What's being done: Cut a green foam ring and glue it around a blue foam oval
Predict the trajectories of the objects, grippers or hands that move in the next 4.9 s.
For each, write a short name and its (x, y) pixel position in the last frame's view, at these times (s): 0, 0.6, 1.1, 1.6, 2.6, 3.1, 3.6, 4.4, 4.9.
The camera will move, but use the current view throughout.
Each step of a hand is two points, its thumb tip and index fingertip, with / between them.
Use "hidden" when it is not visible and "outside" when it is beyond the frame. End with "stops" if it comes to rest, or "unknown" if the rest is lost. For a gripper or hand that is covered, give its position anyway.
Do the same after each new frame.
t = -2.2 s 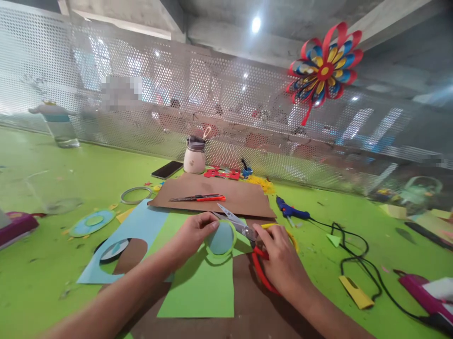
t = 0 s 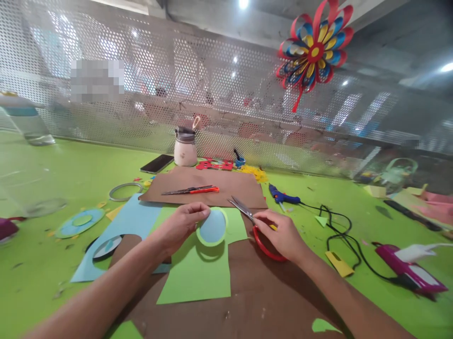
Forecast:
blue foam oval with green ring: (212, 227) (216, 232) (218, 230) stops
right hand: (257, 220)/(252, 219) (224, 225)/(228, 234) (228, 224)/(231, 234) (232, 221)/(233, 234) (233, 217)/(233, 235) (230, 224)/(230, 238) (231, 225)/(231, 239) (230, 222)/(230, 237) (232, 222)/(232, 236)

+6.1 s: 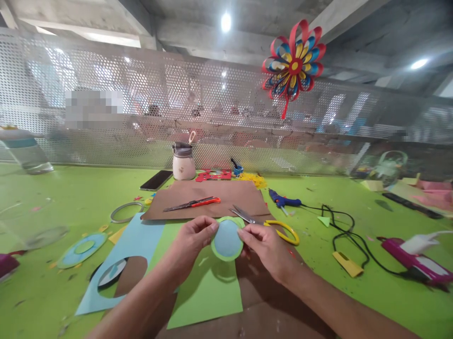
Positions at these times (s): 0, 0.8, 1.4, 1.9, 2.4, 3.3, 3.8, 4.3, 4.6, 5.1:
blue foam oval with green ring: (227, 239) (230, 242) (230, 242) (229, 243) (229, 241) (233, 244) (230, 237) (226, 234) (222, 228) (225, 231)
blue hot glue gun: (280, 200) (280, 200) (280, 200) (280, 200) (280, 200) (280, 200) (280, 200) (280, 199) (283, 187) hidden
left hand: (219, 224)/(219, 232) (223, 226)/(224, 233) (226, 228)/(224, 237) (225, 228)/(223, 238) (224, 228)/(222, 236) (227, 230)/(225, 238) (222, 225)/(222, 232) (218, 222)/(218, 228) (215, 218)/(215, 223) (219, 221)/(222, 219)
right hand: (239, 231)/(240, 246) (240, 230)/(240, 238) (240, 230)/(240, 237) (240, 230)/(239, 238) (241, 229)/(241, 239) (254, 194)/(252, 196) (286, 187)/(284, 183) (280, 199)/(279, 194) (285, 188)/(284, 183) (291, 207)/(278, 207)

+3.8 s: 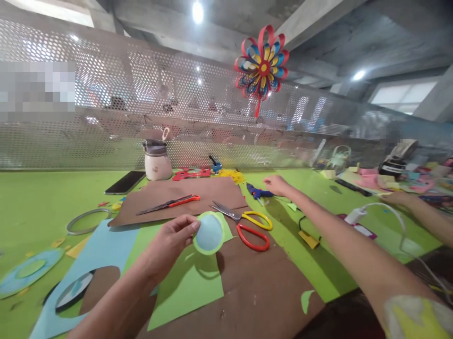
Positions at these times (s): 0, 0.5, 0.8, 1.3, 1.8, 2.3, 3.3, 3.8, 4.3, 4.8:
blue foam oval with green ring: (209, 233) (205, 230) (201, 225) (203, 228) (206, 229) (207, 229) (209, 237) stops
blue hot glue gun: (256, 192) (254, 192) (254, 181) (230, 195) (239, 211) (241, 210) (235, 217) stops
left hand: (200, 222)/(201, 229) (196, 220)/(197, 226) (193, 216)/(193, 222) (198, 219)/(201, 217) (201, 220)/(204, 214) (203, 222)/(204, 216) (206, 227)/(205, 223) stops
right hand: (261, 181)/(259, 178) (256, 193)/(255, 189) (260, 183)/(259, 178) (262, 198)/(251, 199) (250, 224)/(243, 229) (249, 224)/(242, 229) (244, 231)/(237, 233) stops

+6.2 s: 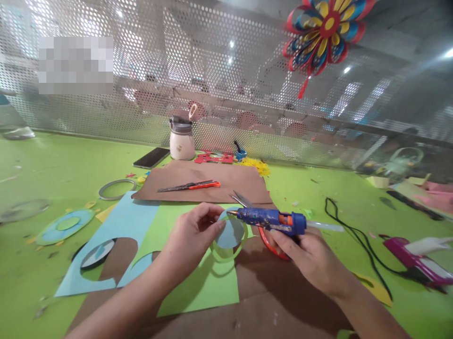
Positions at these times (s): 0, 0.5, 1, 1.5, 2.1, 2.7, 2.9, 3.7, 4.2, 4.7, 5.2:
blue foam oval with green ring: (229, 234) (230, 233) (228, 233) (228, 232) (230, 233) (228, 233) (228, 232) (225, 226) (226, 226) (229, 229) (229, 234)
blue hot glue gun: (273, 220) (273, 220) (275, 216) (277, 215) (270, 220) (274, 216) (276, 215) (266, 201) (268, 203) stops
left hand: (227, 222)/(227, 217) (227, 221)/(228, 217) (226, 220)/(226, 216) (226, 219)/(225, 215) (228, 219)/(225, 215) (227, 219)/(226, 215) (227, 218)/(224, 214) (222, 211)/(221, 210) (225, 214)/(221, 210) (227, 217)/(226, 211) (228, 220)/(227, 214)
right hand: (273, 234)/(282, 254) (273, 233)/(280, 252) (276, 229)/(285, 249) (279, 227)/(286, 248) (273, 233)/(274, 248) (277, 229)/(282, 247) (278, 227)/(286, 248) (266, 204)/(265, 198) (262, 204)/(256, 207) (244, 216)/(244, 221) (242, 214)/(243, 221)

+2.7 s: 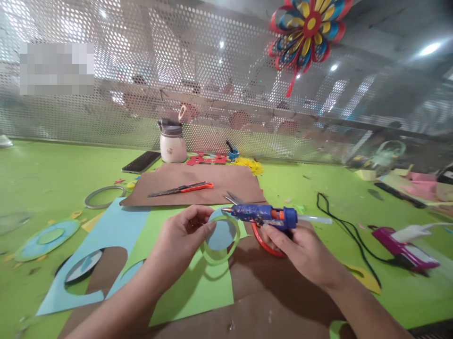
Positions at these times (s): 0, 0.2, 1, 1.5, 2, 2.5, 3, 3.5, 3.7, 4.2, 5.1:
blue hot glue gun: (265, 216) (267, 214) (259, 200) stops
left hand: (218, 221)/(217, 218) (218, 220)/(215, 216) (211, 215)/(212, 213) (214, 217)/(211, 213) (217, 220)/(217, 214) (219, 222)/(218, 217) (218, 224)/(218, 222) (218, 221)/(215, 208) (219, 222)/(216, 206) (217, 225)/(215, 220) (221, 226)/(215, 227)
right hand: (267, 229)/(274, 246) (268, 227)/(278, 247) (259, 203)/(258, 198) (253, 204)/(247, 207) (234, 218)/(235, 223) (233, 216)/(234, 223) (232, 218)/(231, 222) (233, 218)/(233, 221) (233, 219)/(234, 224) stops

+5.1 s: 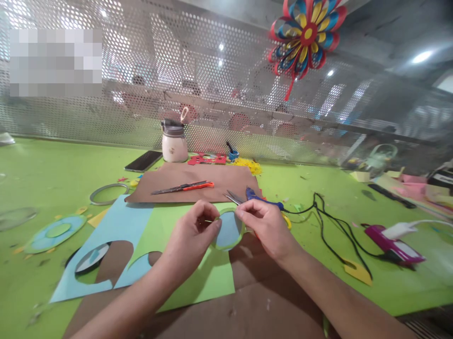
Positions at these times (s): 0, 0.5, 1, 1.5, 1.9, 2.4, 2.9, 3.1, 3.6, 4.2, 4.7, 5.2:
left hand: (223, 220)/(218, 221) (221, 222)/(218, 222) (220, 222)/(217, 215) (221, 220)/(215, 211) (223, 223)/(219, 213) (227, 224)/(223, 212) (226, 224)/(220, 211) (225, 222)/(218, 210) (223, 217)/(216, 208) (219, 215)/(210, 204) stops
right hand: (238, 212)/(237, 216) (237, 212)/(238, 217) (236, 213)/(236, 217) (239, 211)/(241, 209) (229, 216)/(229, 221) (229, 219)/(229, 222) (237, 212)/(234, 217) (239, 210)/(236, 217) (238, 211)/(234, 220) (247, 209)/(246, 213) (243, 211)/(242, 219) (245, 213)/(246, 219)

